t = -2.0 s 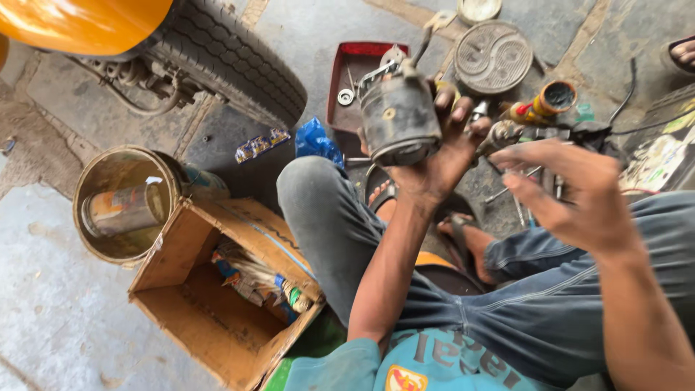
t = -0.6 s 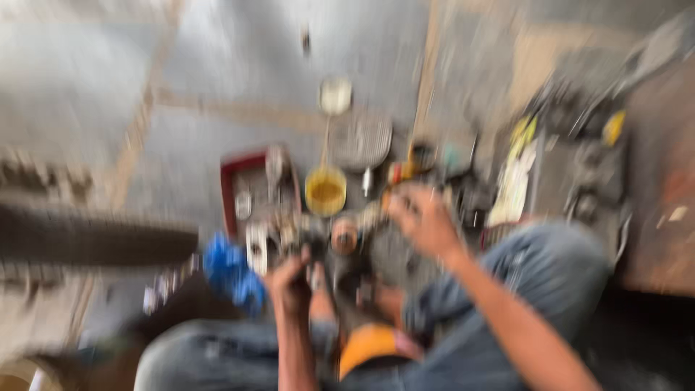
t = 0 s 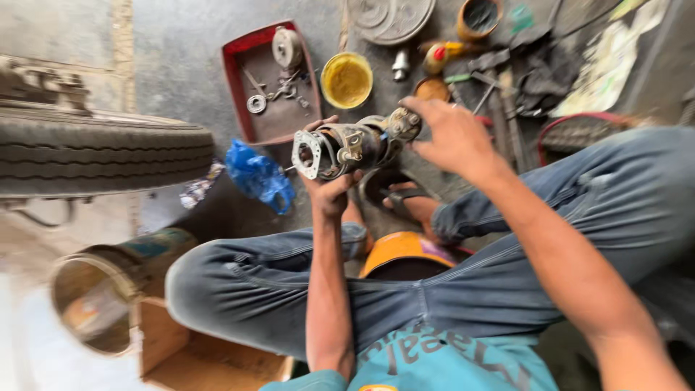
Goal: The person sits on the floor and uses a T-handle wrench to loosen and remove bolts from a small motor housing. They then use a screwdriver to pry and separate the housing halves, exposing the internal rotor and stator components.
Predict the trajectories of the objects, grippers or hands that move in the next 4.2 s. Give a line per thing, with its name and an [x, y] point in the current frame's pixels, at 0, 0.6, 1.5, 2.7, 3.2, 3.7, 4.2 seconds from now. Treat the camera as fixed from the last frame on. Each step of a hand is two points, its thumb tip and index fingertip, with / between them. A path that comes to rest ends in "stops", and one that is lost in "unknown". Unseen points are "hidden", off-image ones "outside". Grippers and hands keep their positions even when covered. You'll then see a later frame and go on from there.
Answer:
cylindrical motor housing with brush plate: [335, 150] [347, 155] [358, 153] [365, 141] [370, 144] [369, 142] [365, 147]
left hand: [358, 174]/[324, 121] [375, 177]/[337, 125] [387, 171]/[347, 127] [390, 155]/[345, 117] [390, 159]/[357, 120] [392, 168]/[362, 117] [383, 165]/[357, 119]
right hand: [414, 145]/[406, 101] [417, 149]/[402, 109] [418, 142]/[408, 109] [395, 139]/[397, 97] [399, 142]/[402, 106] [400, 143]/[398, 105] [397, 148]/[401, 109]

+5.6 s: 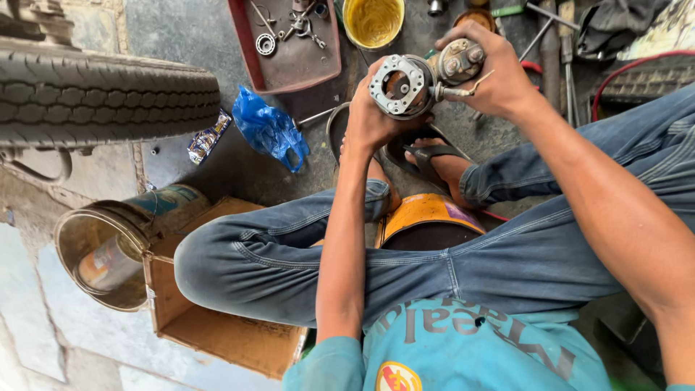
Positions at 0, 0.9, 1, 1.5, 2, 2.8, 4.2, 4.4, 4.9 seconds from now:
cylindrical motor housing with brush plate: [403, 87] [418, 84] [416, 82] [417, 83] [414, 82] [424, 84] [428, 77] stops
starter motor body with rotor and solenoid: [454, 63] [467, 58] [467, 56] [381, 74] stops
left hand: [427, 120]/[408, 72] [432, 127]/[399, 58] [420, 125]/[394, 53] [418, 123]/[406, 76] [415, 119]/[407, 78] [427, 116]/[415, 89] [446, 104]/[405, 44] [437, 110]/[413, 63] [422, 116]/[414, 69]
right hand: [434, 95]/[443, 47] [449, 96]/[448, 43] [485, 87]/[472, 31] [464, 65]/[438, 51] [450, 86]/[416, 73] [483, 82]/[428, 72] [472, 95]/[439, 72] [465, 84]/[444, 60] [434, 69]/[445, 47]

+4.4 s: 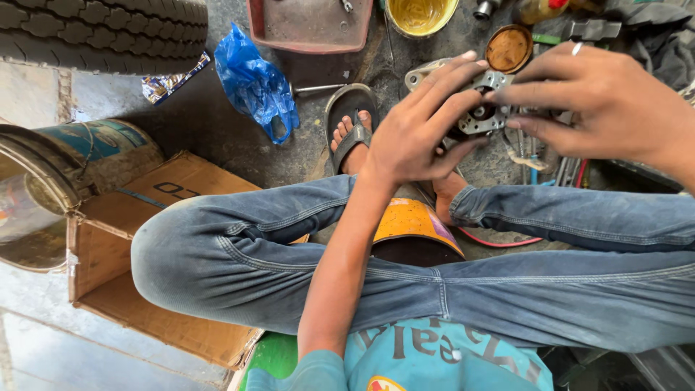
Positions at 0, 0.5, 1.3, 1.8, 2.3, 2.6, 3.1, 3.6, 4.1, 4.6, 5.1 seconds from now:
cylindrical motor housing with brush plate: [481, 105] [475, 100] [481, 91] [482, 93] [484, 99] [481, 99] [483, 105] [477, 108] [466, 114] [469, 109] [468, 107]
starter motor body with rotor and solenoid: [426, 78] [426, 78] [426, 78] [426, 78] [426, 78] [426, 78] [426, 78] [426, 78] [460, 107] [498, 138] [512, 121]
left hand: [478, 142]/[481, 89] [457, 141]/[472, 91] [455, 131]/[474, 101] [451, 132]/[470, 106] [486, 145]/[476, 51] [484, 132]/[482, 54] [490, 130]/[496, 57] [492, 137]/[508, 60] [468, 138]/[509, 74] [460, 140]/[498, 69] [458, 136]/[493, 65]
right hand: [520, 126]/[506, 92] [492, 97]/[506, 74] [498, 84]/[511, 51] [499, 86]/[510, 60] [497, 88]/[514, 64] [504, 98]/[513, 69] [486, 120]/[498, 95] [493, 108]/[495, 97] [476, 110]/[487, 101] [470, 155]/[508, 100] [504, 137]/[504, 95]

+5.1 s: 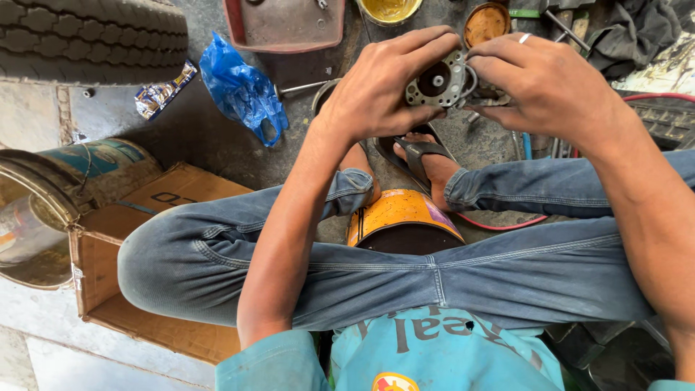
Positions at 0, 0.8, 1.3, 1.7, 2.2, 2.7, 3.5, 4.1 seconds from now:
left hand: [433, 112]/[456, 33] [421, 108]/[457, 34] [423, 106]/[460, 35] [448, 114]/[453, 38] [451, 113]/[448, 35] [451, 111]/[449, 33] [461, 116]/[439, 35] [461, 115]/[438, 37]
right hand: [481, 109]/[473, 65] [472, 114]/[472, 60] [470, 84]/[473, 67] [479, 71]/[477, 59] [471, 55]/[477, 52] [479, 64]/[477, 48] [480, 90]/[477, 69] [483, 78]/[482, 73]

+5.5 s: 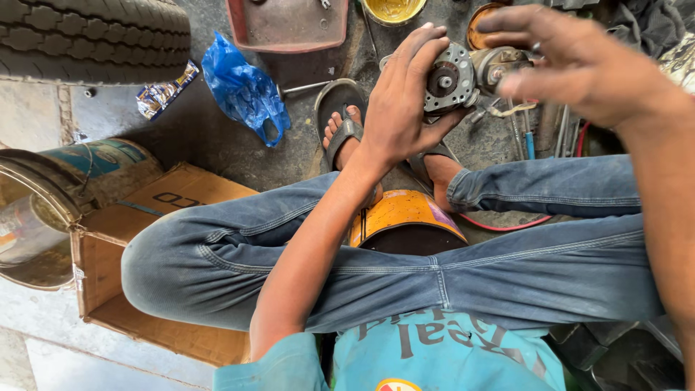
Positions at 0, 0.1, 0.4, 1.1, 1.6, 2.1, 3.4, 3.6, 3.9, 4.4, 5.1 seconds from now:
green hacksaw blade: [530, 14] [530, 14] [530, 14] [530, 14] [530, 14] [530, 14] hidden hidden hidden [512, 27] hidden
left hand: [462, 107]/[441, 38] [462, 107]/[445, 32] [459, 108]/[452, 33] [483, 133]/[456, 124] [473, 112]/[475, 120] [480, 133]/[482, 113] [473, 137]/[485, 121] [473, 138]/[485, 120] [475, 139]/[481, 121] [481, 141]/[486, 123] [472, 140]/[485, 125]
right hand: [496, 102]/[486, 31] [514, 102]/[526, 48] [522, 114]/[526, 91] [564, 127]/[541, 111] [625, 116]/[635, 82] [556, 55]/[554, 54] [515, 44]/[509, 37] [512, 49]/[505, 45] [512, 46]/[506, 50] [530, 29]/[519, 21] [508, 8]/outside

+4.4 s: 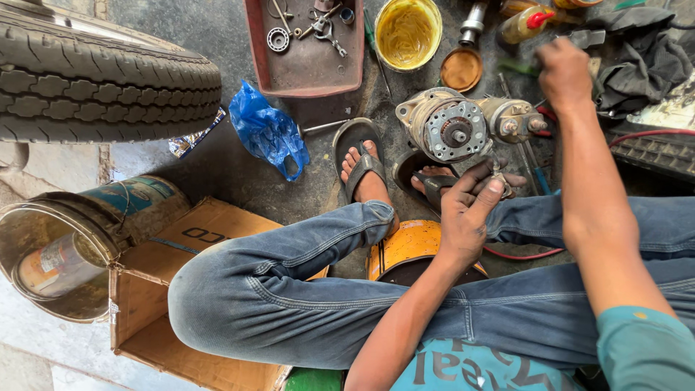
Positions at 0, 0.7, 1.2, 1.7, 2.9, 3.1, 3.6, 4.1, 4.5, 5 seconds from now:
green hacksaw blade: [521, 67] hidden hidden [535, 183] [541, 169] [537, 169] [563, 145] [541, 168] [555, 164] [554, 162]
left hand: [497, 182]/[501, 162] [488, 181]/[500, 164] [499, 165]/[518, 150] [489, 167]/[507, 176] [501, 168]/[515, 168] [504, 166]/[514, 167] [503, 170]/[510, 171] [502, 169]/[497, 173] [499, 168]/[496, 173] [494, 171]/[489, 177]
right hand: [538, 67]/[528, 60] [516, 51]/[526, 41] [631, 126]/[630, 97] [554, 189]/[525, 181] [551, 191]/[529, 180] [554, 182]/[536, 179] [559, 181]/[540, 175] [553, 186]/[525, 172] [551, 183]/[537, 180] [549, 181]/[546, 177]

